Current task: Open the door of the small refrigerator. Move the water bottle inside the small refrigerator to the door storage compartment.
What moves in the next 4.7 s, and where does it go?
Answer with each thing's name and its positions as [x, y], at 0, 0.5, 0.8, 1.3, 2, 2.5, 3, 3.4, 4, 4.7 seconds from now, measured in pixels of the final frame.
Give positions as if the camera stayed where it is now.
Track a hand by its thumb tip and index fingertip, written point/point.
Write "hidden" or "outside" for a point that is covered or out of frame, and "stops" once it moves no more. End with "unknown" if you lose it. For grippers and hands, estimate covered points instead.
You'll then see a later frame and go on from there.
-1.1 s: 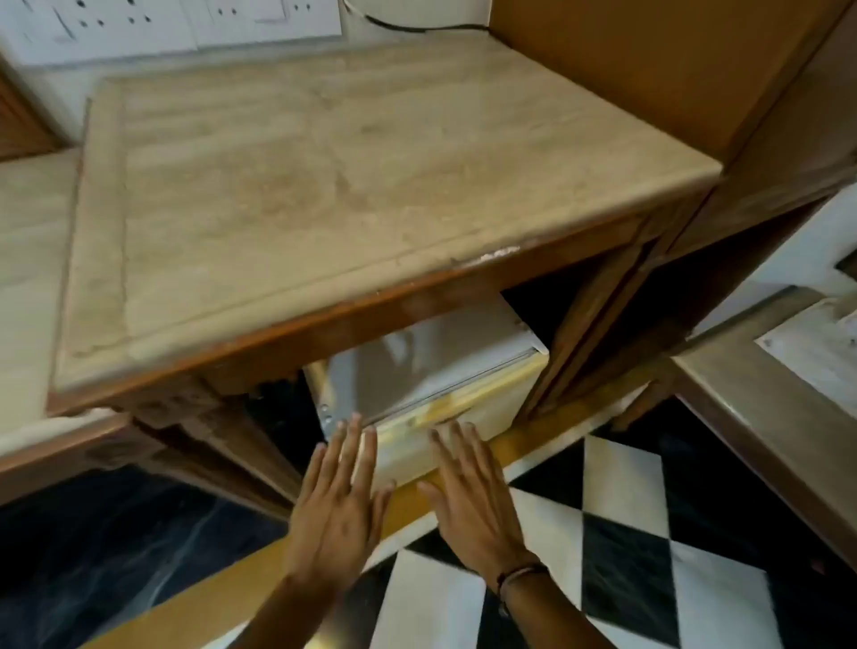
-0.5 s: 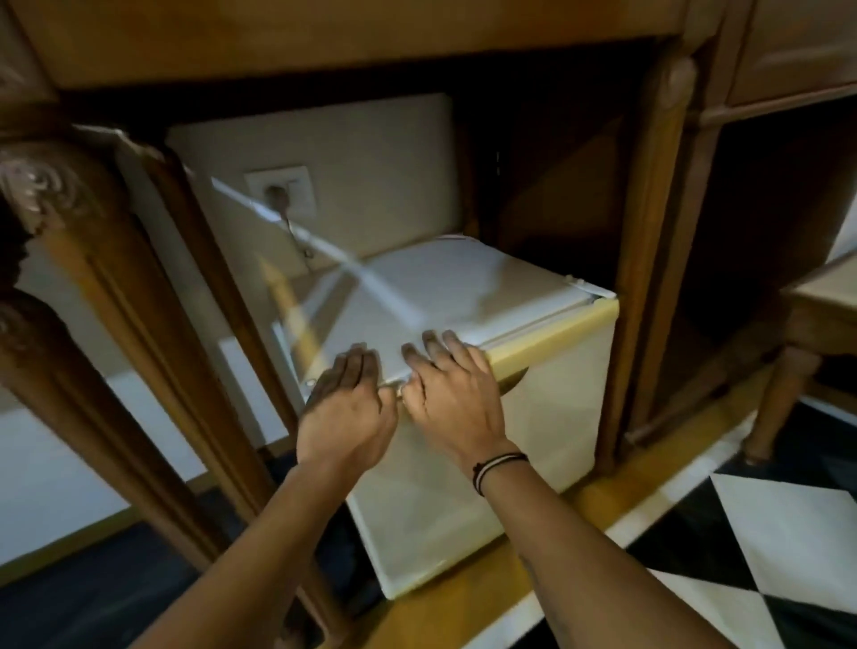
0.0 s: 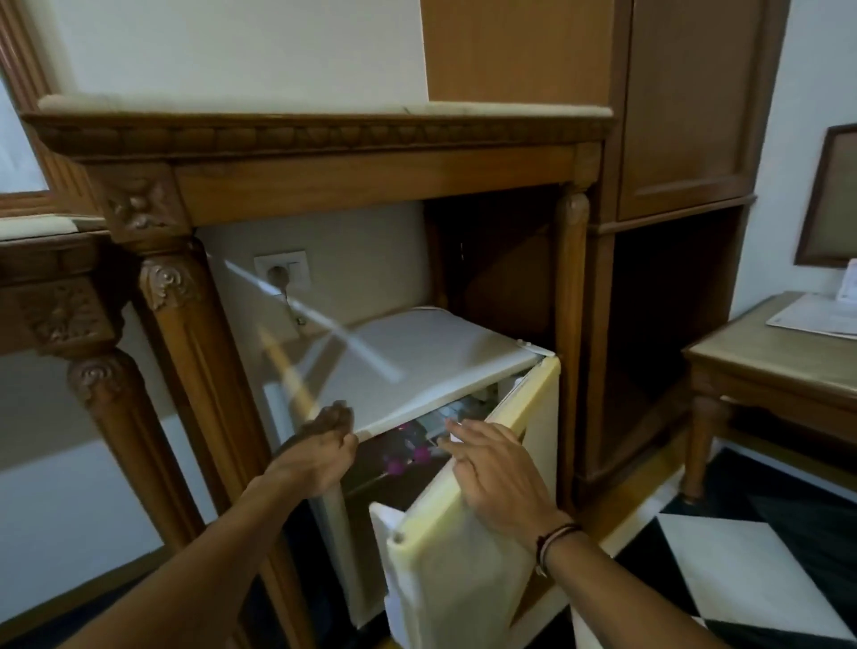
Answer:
white mini refrigerator door: [475, 522] [511, 535] [595, 571] [641, 571] [643, 521] stops
clear water bottle with pink cap: hidden hidden outside outside [623, 643] [624, 593] [540, 505] [548, 491] [526, 484] [526, 484]
left hand: [352, 431]/[351, 403] [377, 414]/[366, 391] [378, 412]/[366, 386] [378, 416]/[363, 375] [376, 416]/[352, 379] [369, 418]/[341, 379] stops
right hand: [453, 456]/[436, 441] [516, 473]/[484, 464] [587, 470]/[553, 455] [617, 473]/[604, 447] outside/[689, 639] [694, 607]/[684, 563] [560, 468]/[572, 461] [566, 450]/[578, 456] [521, 434]/[544, 432] [418, 464]/[428, 455]

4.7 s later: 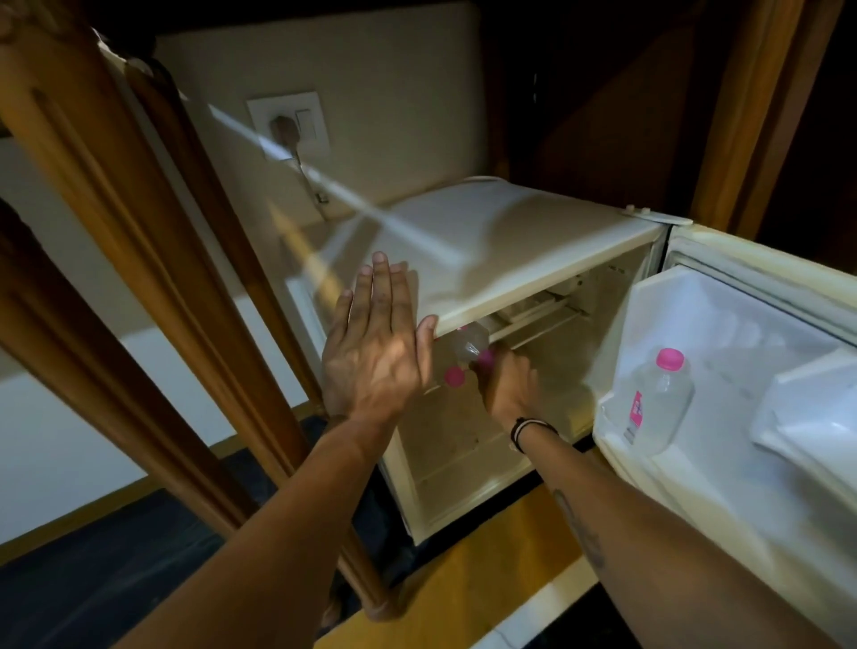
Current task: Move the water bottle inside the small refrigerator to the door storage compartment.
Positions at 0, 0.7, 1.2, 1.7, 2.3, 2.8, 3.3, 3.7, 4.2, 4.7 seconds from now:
clear water bottle with pink cap: [469, 344] [542, 373] [722, 437] [721, 448] stops
clear water bottle with pink cap: [446, 364] [446, 364] [446, 364] [446, 364] [446, 364] [470, 366] [497, 369] [729, 442] [753, 483] [776, 490]
right hand: [482, 373]/[494, 362] [574, 343]/[568, 327] [717, 354]/[695, 336] [703, 382]/[691, 355] [462, 395]/[468, 332] [454, 373]/[444, 336] [550, 357]/[546, 331] [712, 361]/[696, 348] [723, 416]/[705, 392] [733, 409]/[714, 379]

